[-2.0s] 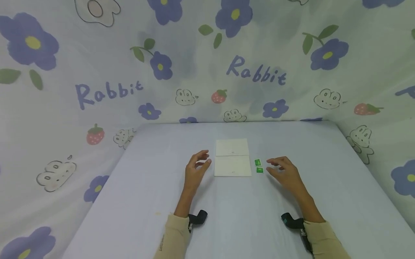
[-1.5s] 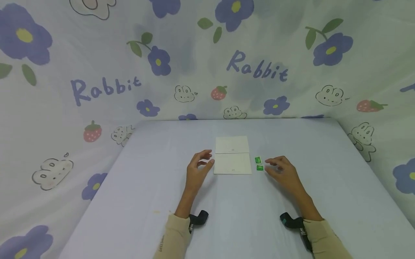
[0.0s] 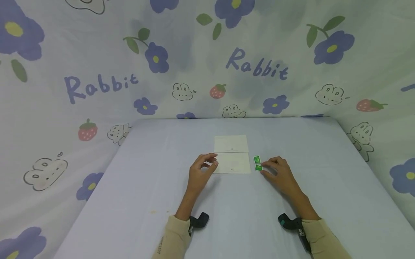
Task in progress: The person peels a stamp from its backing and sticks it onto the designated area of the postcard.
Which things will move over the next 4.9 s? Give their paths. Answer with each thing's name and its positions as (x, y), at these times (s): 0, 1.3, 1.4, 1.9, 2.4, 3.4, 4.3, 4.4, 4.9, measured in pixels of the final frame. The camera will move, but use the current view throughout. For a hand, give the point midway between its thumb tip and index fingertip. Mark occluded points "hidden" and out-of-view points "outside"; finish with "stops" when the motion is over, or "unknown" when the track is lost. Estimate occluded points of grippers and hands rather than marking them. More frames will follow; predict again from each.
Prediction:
green postage stamp: (259, 168) (259, 168) (259, 168) (261, 166) (261, 167) (258, 170) (250, 176) (249, 177) (245, 180)
left hand: (210, 159) (211, 161) (212, 161) (213, 161) (219, 164) (228, 170) (236, 177) (237, 178) (238, 184)
right hand: (256, 170) (252, 170) (252, 170) (254, 168) (254, 169) (251, 173) (243, 179) (242, 180) (239, 184)

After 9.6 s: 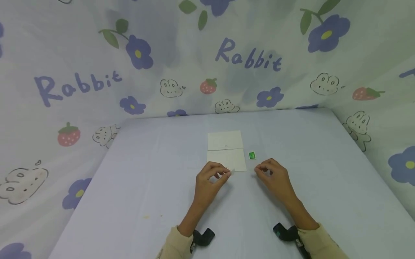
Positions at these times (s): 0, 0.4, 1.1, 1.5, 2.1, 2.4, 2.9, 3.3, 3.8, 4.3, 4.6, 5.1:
green postage stamp: (233, 171) (233, 170) (237, 174) (238, 174) (241, 174) (245, 164) (253, 150) (251, 146) stops
left hand: (223, 174) (223, 175) (229, 178) (231, 180) (224, 172) (219, 170) (216, 169) (214, 167) (202, 157) (199, 149) (200, 147) (201, 142)
right hand: (250, 171) (254, 171) (236, 179) (235, 180) (239, 178) (243, 168) (250, 154) (249, 149) stops

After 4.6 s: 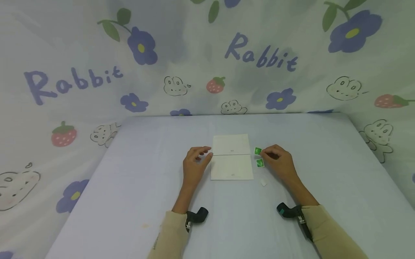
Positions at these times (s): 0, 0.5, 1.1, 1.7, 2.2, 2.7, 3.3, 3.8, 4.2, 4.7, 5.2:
green postage stamp: (258, 151) (258, 151) (258, 150) (257, 149) (255, 146) (253, 143) (249, 140) (247, 137) stops
left hand: (204, 152) (206, 146) (209, 144) (208, 148) stops
right hand: (255, 154) (255, 154) (255, 154) (254, 151) (252, 148) (250, 144) (246, 141) (243, 139) stops

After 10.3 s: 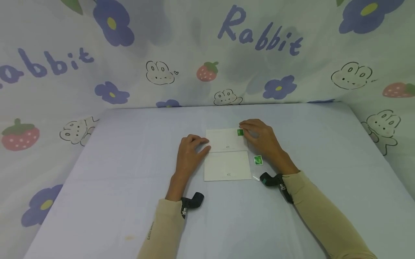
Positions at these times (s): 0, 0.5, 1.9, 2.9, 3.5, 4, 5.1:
left hand: (202, 145) (202, 146) (199, 142) (198, 149) (199, 154) (199, 156) (201, 163)
right hand: (235, 129) (234, 135) (239, 131) (251, 151) (252, 160) (254, 161) (256, 163)

